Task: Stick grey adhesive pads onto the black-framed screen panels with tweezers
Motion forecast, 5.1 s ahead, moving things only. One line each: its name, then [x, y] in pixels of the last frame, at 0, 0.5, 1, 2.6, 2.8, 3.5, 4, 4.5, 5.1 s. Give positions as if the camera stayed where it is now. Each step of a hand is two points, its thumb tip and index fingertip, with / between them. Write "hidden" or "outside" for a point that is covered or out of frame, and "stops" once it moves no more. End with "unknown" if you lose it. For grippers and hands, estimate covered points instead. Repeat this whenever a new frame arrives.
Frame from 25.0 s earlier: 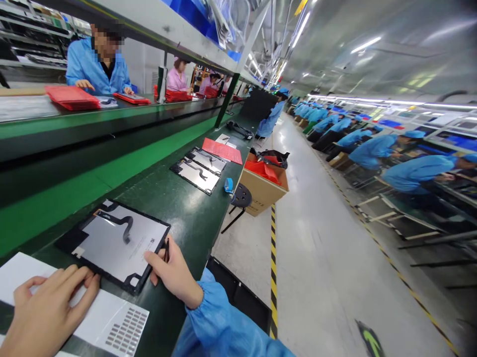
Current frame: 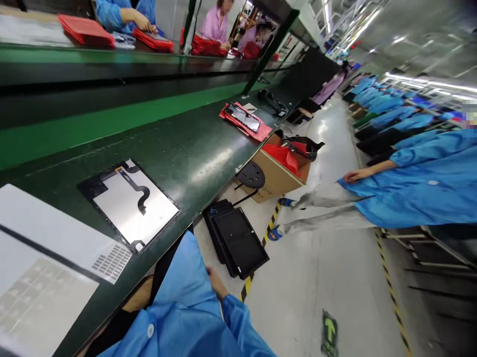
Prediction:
black tweezers: hidden hidden [208, 230] hidden hidden [14, 259] [7, 264] [15, 233] [111, 178]

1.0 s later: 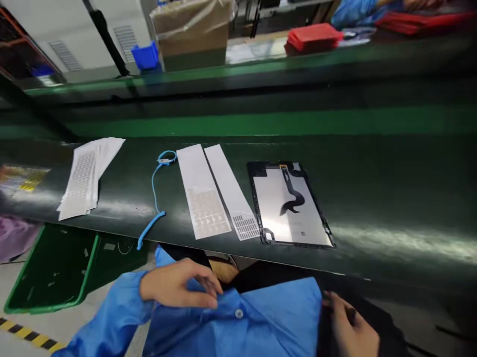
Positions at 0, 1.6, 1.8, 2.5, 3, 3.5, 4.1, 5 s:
black tweezers: [349, 314] hidden hidden [214, 184] [213, 184] [228, 172] [282, 171] [284, 169]
left hand: [217, 297]/[220, 286] [159, 207]/[118, 174] [207, 194]/[212, 190] [199, 195]/[197, 190] [200, 194]/[196, 188] [199, 203]/[194, 187] [257, 193]/[260, 189] [257, 193]/[257, 191]
right hand: [329, 294]/[323, 300] [155, 302]/[157, 290] [212, 242]/[198, 235] [206, 186]/[208, 186] [204, 186]/[207, 186] [226, 169]/[225, 174] [280, 168]/[291, 157] [278, 166]/[291, 159]

